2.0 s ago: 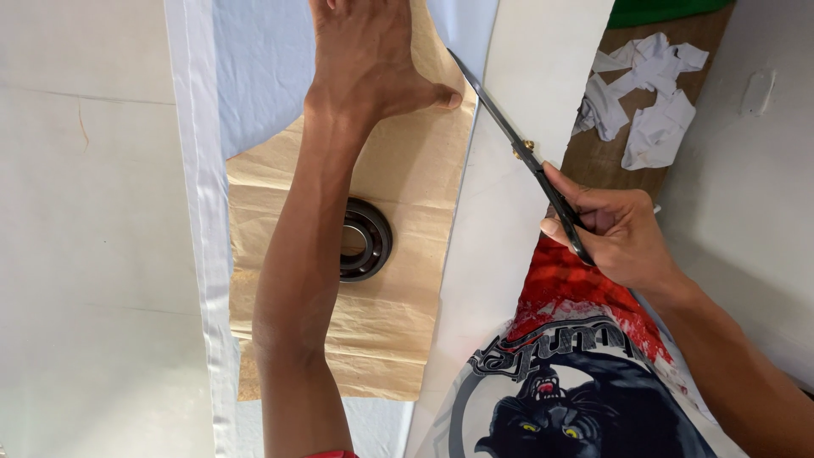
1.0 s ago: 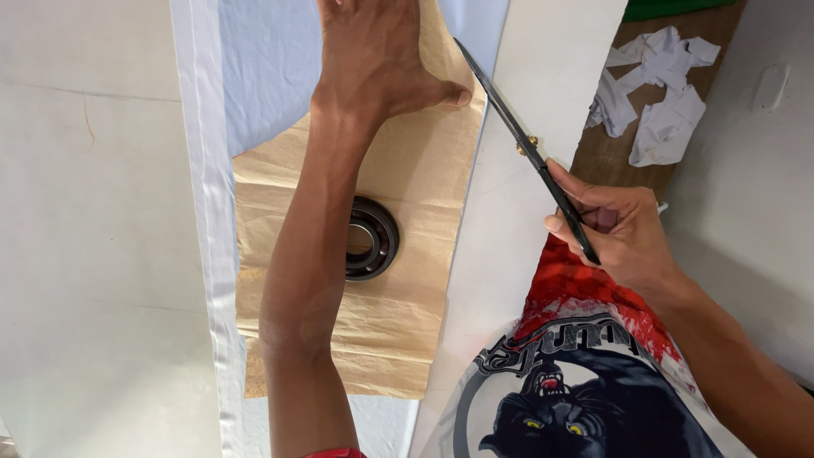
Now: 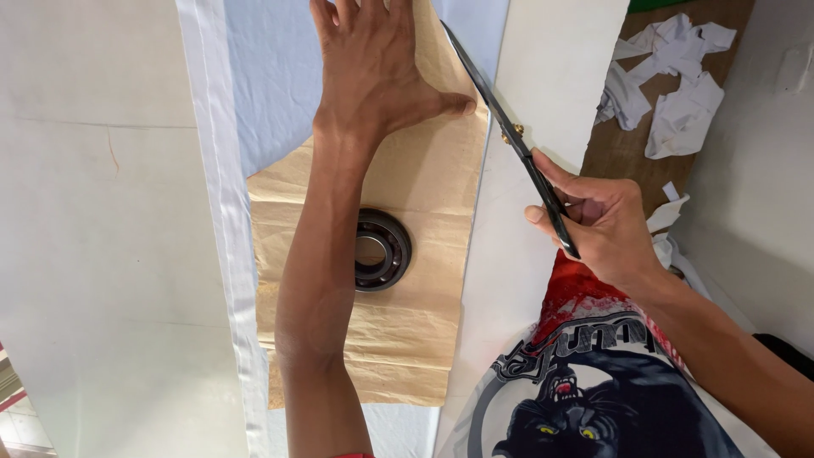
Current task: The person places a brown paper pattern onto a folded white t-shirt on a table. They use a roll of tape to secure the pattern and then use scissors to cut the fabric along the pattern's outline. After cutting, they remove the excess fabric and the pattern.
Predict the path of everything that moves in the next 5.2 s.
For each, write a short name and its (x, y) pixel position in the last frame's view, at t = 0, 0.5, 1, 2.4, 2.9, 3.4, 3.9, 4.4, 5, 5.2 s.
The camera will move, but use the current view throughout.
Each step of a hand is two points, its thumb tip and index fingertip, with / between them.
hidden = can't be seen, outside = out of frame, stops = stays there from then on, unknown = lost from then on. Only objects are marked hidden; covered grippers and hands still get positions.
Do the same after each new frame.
black tailor's scissors: (516, 141) (506, 133) (498, 125) (479, 102) (474, 89) (468, 70) (464, 53) (462, 43) (469, 28) (486, 4)
right hand: (529, 215)/(532, 153) (515, 208)/(520, 146) (504, 196)/(511, 137) (480, 164)/(488, 107) (473, 152)/(480, 95) (468, 136)/(474, 79) (466, 116)/(470, 60) (460, 101)/(468, 47) (463, 86)/(473, 25) (503, 74)/(494, 19)

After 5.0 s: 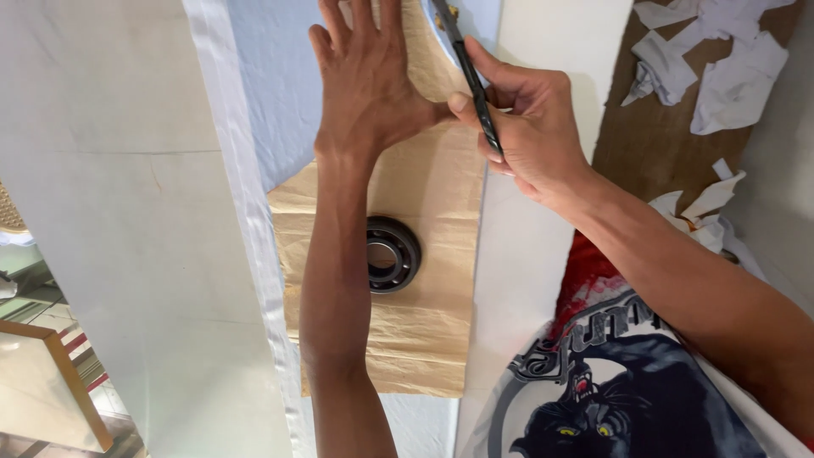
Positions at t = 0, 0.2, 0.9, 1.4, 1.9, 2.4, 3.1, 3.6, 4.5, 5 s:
black tailor's scissors: (458, 45) (473, 20) outside outside outside outside outside outside outside outside
left hand: (478, 105)/outside (473, 119)/outside outside outside outside outside outside outside outside outside
right hand: (454, 102)/(464, 38) (492, 89)/(485, 30) outside outside outside outside outside outside outside outside

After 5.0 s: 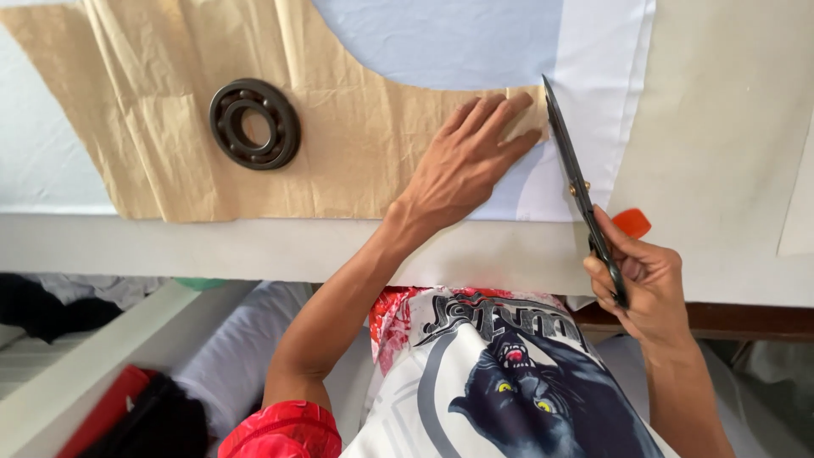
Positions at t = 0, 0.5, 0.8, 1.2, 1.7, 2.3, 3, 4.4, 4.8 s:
black tailor's scissors: (580, 191) (650, 162) (673, 128) (696, 88) (690, 86) (677, 89) (666, 89) (600, 104) (587, 104)
left hand: (489, 147)/(537, 129) (499, 150)/(534, 125) (500, 150)/(535, 116) (509, 146)/(534, 117) (512, 139)/(534, 114) (515, 139)/(535, 113) (514, 135)/(529, 113) (504, 143)/(521, 116) (504, 144)/(524, 116)
right hand: (592, 264)/(600, 209) (708, 235)/(680, 173) (749, 185)/(702, 134) (796, 125)/(722, 79) (796, 117)/(719, 69) (775, 126)/(704, 77) (760, 129)/(692, 79) (680, 146)/(624, 91) (661, 148)/(610, 93)

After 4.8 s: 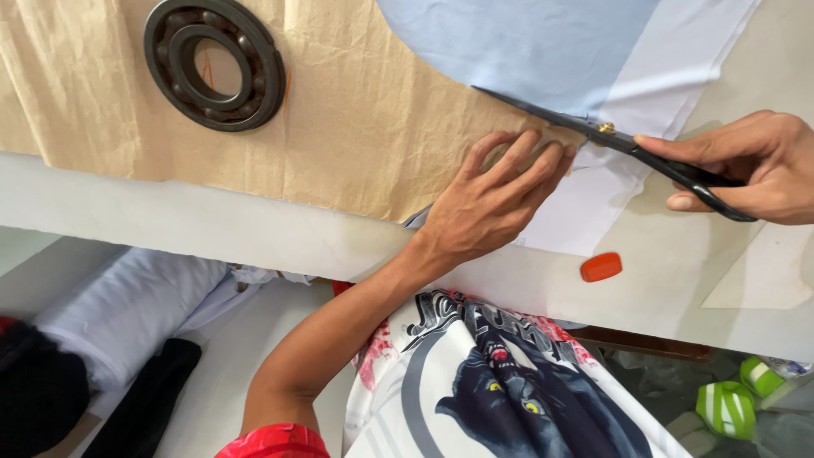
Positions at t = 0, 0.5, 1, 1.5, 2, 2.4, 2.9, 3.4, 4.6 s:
black tailor's scissors: (614, 140) (614, 139) (614, 139) (614, 148) (606, 143) (603, 145) (588, 149) (568, 153) (516, 153)
left hand: (541, 175)/(570, 148) (546, 173)/(563, 149) (450, 89)/(442, 76) (421, 93)/(403, 64) (427, 89)/(408, 65) (429, 87)/(408, 60) (428, 86)/(401, 62) (430, 87)/(396, 52) (436, 94)/(360, 13)
right hand: (672, 208)/(641, 136) (671, 210)/(641, 136) (675, 206)/(646, 140) (670, 212)/(636, 144) (659, 210)/(632, 141) (652, 215)/(628, 143) (633, 223)/(614, 149) (604, 228)/(593, 157) (532, 239)/(539, 171)

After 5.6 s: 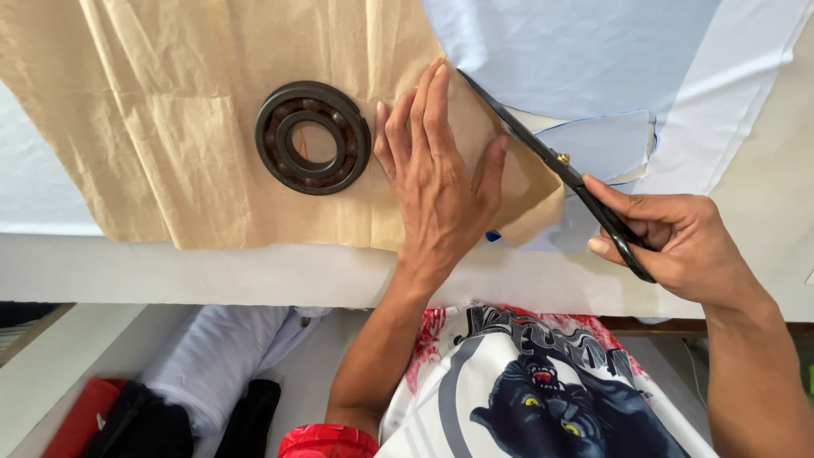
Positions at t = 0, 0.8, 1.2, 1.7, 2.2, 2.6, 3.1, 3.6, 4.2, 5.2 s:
black tailor's scissors: (565, 169) (566, 166) (561, 166) (546, 166) (525, 168) (520, 164) (513, 156) (504, 150) (496, 139) (485, 109)
left hand: (496, 131)/(446, 72) (392, 126)/(428, 65) (435, 120)/(417, 54) (441, 122)/(416, 48) (440, 119)/(421, 40) (440, 121)/(419, 36) (441, 121)/(405, 16) (445, 123)/(408, 9) (448, 124)/outside (450, 121)/outside
right hand: (595, 248)/(590, 181) (593, 246)/(586, 177) (586, 245)/(579, 176) (566, 255)/(571, 182) (536, 255)/(551, 187) (527, 251)/(545, 182) (519, 243)/(538, 173) (511, 235)/(529, 167) (498, 227)/(516, 158) (486, 201)/(504, 130)

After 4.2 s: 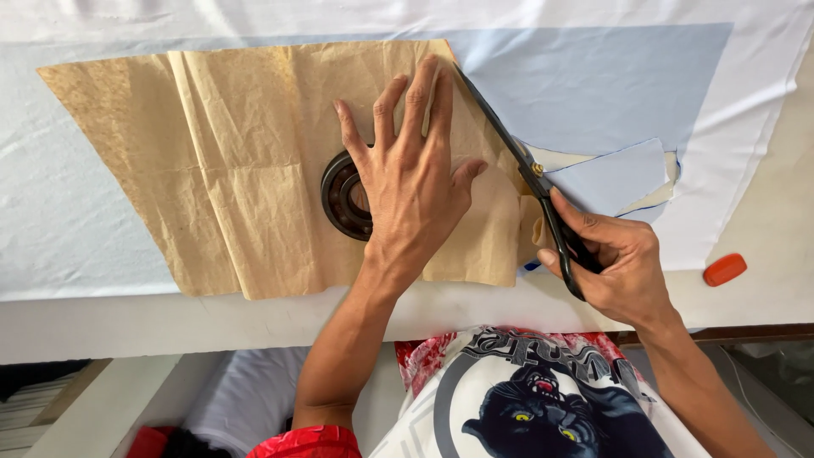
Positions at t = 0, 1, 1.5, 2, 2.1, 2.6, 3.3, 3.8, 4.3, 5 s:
black tailor's scissors: (532, 177) (521, 153) (511, 134) (498, 119) (500, 115) (489, 101) (625, 74) (607, 47) (599, 35) (586, 28)
left hand: (487, 168)/(446, 69) (489, 165)/(448, 65) (489, 164)/(450, 65) (484, 167)/(445, 72) (483, 165)/(445, 71) (480, 168)/(441, 76) (481, 165)/(440, 79) (474, 167)/(434, 72) (473, 164)/(432, 74) (452, 157)/(430, 77)
right hand: (541, 256)/(552, 192) (530, 234)/(540, 170) (524, 220)/(532, 151) (512, 204)/(522, 139) (511, 202)/(519, 137) (504, 185)/(507, 119) (681, 170)/(665, 84) (693, 95)/(643, 38) (685, 82)/(632, 16) (670, 74)/(614, 9)

